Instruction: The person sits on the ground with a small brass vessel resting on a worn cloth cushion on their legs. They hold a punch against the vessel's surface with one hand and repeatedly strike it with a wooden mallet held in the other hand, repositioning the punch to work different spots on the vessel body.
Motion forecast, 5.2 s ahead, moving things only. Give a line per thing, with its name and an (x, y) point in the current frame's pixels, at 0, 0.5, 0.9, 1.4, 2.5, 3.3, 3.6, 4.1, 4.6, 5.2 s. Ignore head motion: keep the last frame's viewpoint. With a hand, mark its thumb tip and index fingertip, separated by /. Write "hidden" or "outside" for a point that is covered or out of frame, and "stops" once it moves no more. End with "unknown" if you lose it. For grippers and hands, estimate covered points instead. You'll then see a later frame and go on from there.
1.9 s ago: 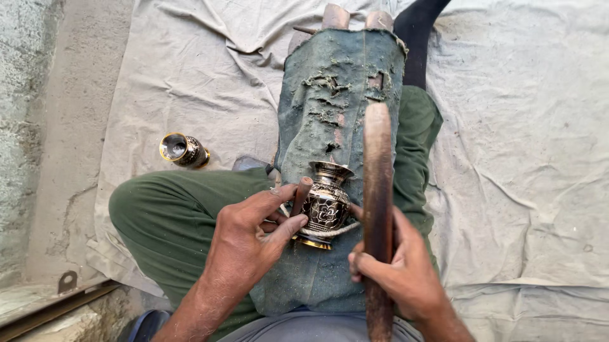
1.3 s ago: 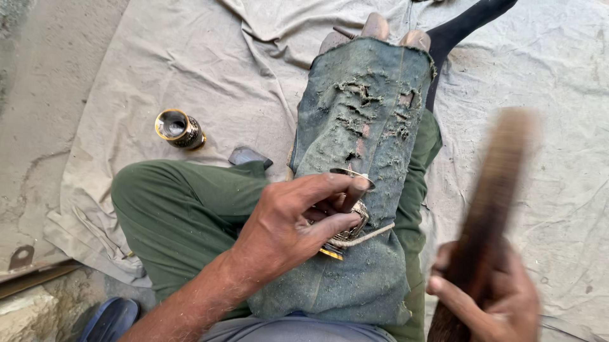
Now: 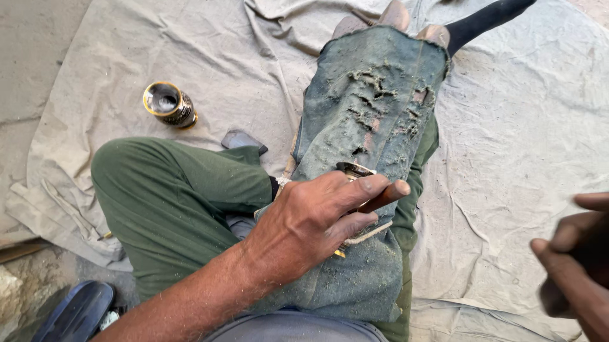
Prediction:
dark wooden mallet: (592, 261) (600, 221) (575, 230) outside (533, 217) (543, 198) (487, 213) (550, 189) (579, 264) (583, 268)
rust-brown engraving punch: (380, 200) (382, 205) (385, 209) (388, 213) (390, 203) (393, 203) stops
left hand: (369, 226)/(384, 179) (375, 231)/(395, 184) (375, 234)/(401, 186) (378, 239)/(408, 190) (381, 229)/(400, 183) (383, 229)/(408, 182) (382, 231)/(406, 183) (383, 229)/(409, 182) (384, 228)/(408, 180) (383, 227)/(408, 177)
right hand: (535, 250)/(553, 212) (543, 276)/(539, 250) (533, 278)/(540, 265) (541, 290)/(551, 291) (512, 258)/(525, 230) (499, 249)/(519, 219) (500, 259)/(511, 228) (495, 243)/(519, 211) (520, 251)/(552, 228) (544, 247)/(586, 215)

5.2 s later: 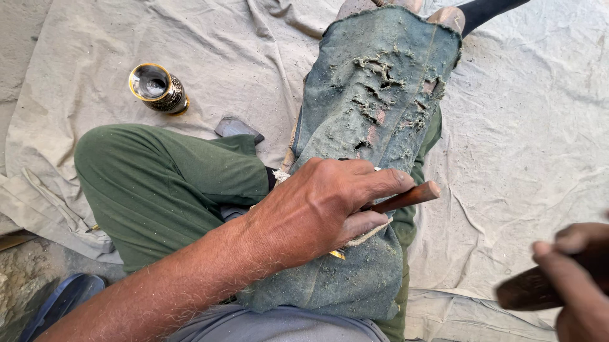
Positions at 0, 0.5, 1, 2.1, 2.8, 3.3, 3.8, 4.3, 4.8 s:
dark wooden mallet: (585, 271) (591, 224) (514, 214) outside outside (608, 159) (519, 178) (499, 195) (581, 139)
rust-brown engraving punch: (400, 200) (397, 198) (395, 198) (364, 185) (388, 182) (390, 184) (390, 185) (391, 184) (388, 180)
left hand: (385, 229)/(414, 177) (385, 226)/(409, 172) (383, 227)/(408, 180) (367, 218)/(376, 165) (383, 211)/(402, 160) (381, 214)/(405, 167) (382, 214)/(400, 165) (381, 210)/(395, 161) (384, 209)/(388, 154)
right hand: (546, 248)/(593, 217) (513, 269)/(521, 272) (526, 258)/(543, 225) (541, 243)/(553, 241) (547, 250)/(577, 228) (540, 229)/(570, 193) (537, 229)/(547, 232) (543, 236)/(549, 212) (527, 219)/(541, 187)

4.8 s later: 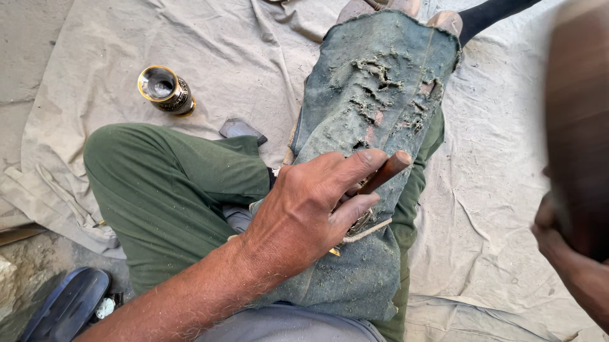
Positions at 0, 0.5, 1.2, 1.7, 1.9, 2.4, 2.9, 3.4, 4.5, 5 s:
dark wooden mallet: (580, 143) (499, 188) (488, 179) (493, 180) outside (598, 259) (535, 205) (562, 191) outside outside
rust-brown engraving punch: (380, 178) (377, 180) (378, 176) (380, 178) (379, 179) (394, 174) (403, 178) (404, 178) (411, 186) (415, 189)
left hand: (376, 206)/(380, 152) (372, 206)/(376, 157) (371, 208)/(380, 155) (373, 208)/(379, 158) (371, 210)/(375, 158) (387, 202)/(414, 154) (392, 210)/(428, 162) (395, 204)/(433, 162) (390, 215)/(433, 165) (390, 217)/(441, 172)
right hand: (526, 223)/(541, 191) (535, 227)/(540, 203) (536, 231)/(541, 195) (531, 230)/(537, 189) (542, 226)/(560, 190) (539, 253)/(572, 223) (514, 259)/(555, 201) (515, 267)/(536, 228) (518, 273)/(549, 254) (527, 287)/(556, 287)

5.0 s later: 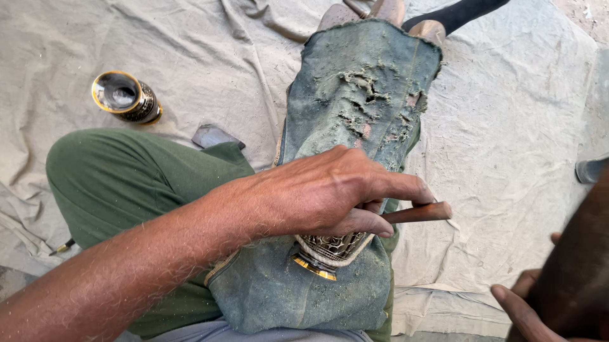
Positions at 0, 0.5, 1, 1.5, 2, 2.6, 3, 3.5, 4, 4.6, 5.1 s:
dark wooden mallet: (579, 271) (511, 270) (537, 231) (552, 185) (605, 111) (427, 256) (393, 254) (396, 259) (445, 291) (422, 297) (394, 294)
rust-brown engraving punch: (411, 215) (410, 223) (404, 213) (370, 188) (353, 187) (395, 201) (393, 203) (382, 226) (396, 274) stops
left hand: (387, 242)/(436, 198) (388, 246)/(441, 204) (397, 229)/(431, 196) (368, 219)/(378, 167) (361, 214)/(353, 174) (386, 233)/(402, 188) (383, 232)/(396, 194) (374, 256)/(387, 215) (388, 277)/(411, 270) (400, 281)/(415, 273) (400, 284)/(397, 272)
right hand: (498, 280)/(521, 277) (497, 287)/(518, 297) (496, 272)/(520, 288) (503, 259)/(523, 255) (507, 205)/(526, 157) (396, 272)/(409, 253) (370, 271)/(376, 256) (382, 277)/(388, 257) (381, 315)/(405, 300) (370, 316)/(386, 317) (375, 317)/(391, 311)

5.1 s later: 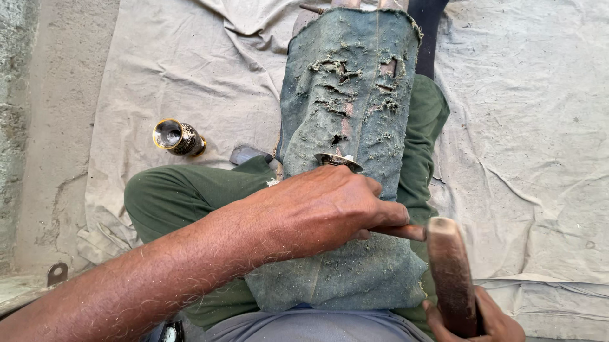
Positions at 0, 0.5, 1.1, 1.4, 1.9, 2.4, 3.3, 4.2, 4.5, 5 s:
dark wooden mallet: (452, 278) (528, 299) (476, 280) (543, 311) (551, 290) (463, 269) (553, 217) (458, 199) (504, 183) (467, 211)
rust-brown engraving punch: (393, 230) (391, 231) (390, 228) (387, 225) (380, 209) (391, 222) (381, 193) stops
left hand: (392, 235)/(397, 227) (395, 236)/(400, 229) (385, 223)/(418, 223) (361, 220)/(413, 215) (366, 230)/(385, 204) (380, 226)/(402, 211) (368, 216)/(384, 181) (371, 208)/(387, 180) (382, 208)/(396, 176) (378, 209)/(384, 180)
right hand: (434, 305)/(452, 298) (439, 301)/(457, 301) (441, 304)/(460, 298) (448, 301)/(465, 295) (462, 303)/(480, 291) (454, 323)/(473, 308) (478, 269)/(494, 249) (473, 243)/(487, 215) (479, 249)/(490, 220) (483, 257)/(492, 227)

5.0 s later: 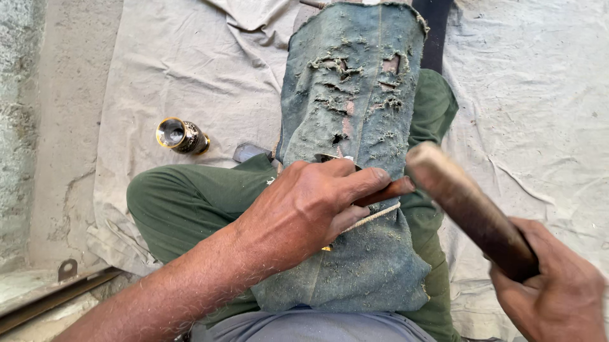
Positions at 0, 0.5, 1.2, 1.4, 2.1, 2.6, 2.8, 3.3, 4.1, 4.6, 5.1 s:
dark wooden mallet: (473, 212) (484, 201) (548, 190) (540, 191) (474, 197) (577, 201) (575, 179) (564, 180) (479, 199) (605, 239) (469, 196)
rust-brown engraving punch: (381, 194) (381, 193) (381, 194) (382, 192) (382, 189) (381, 189) (380, 192) (384, 189) (381, 187) (384, 189) (322, 171)
left hand: (378, 213)/(384, 183) (385, 208)/(387, 183) (380, 215)/(401, 182) (371, 214)/(404, 177) (372, 214)/(399, 173) (370, 217)/(397, 171) (369, 215)/(395, 171) (376, 216)/(398, 173) (369, 217)/(391, 168) (372, 215)/(393, 174) (324, 202)/(331, 151)
right hand: (489, 260)/(500, 230) (492, 248)/(505, 217) (490, 243)/(510, 216) (491, 251)/(508, 219) (494, 255)/(501, 220) (492, 246)/(515, 225) (504, 241)/(527, 220) (500, 247)/(508, 211) (505, 252)/(517, 222) (527, 237)/(532, 216) (418, 263)/(428, 228)

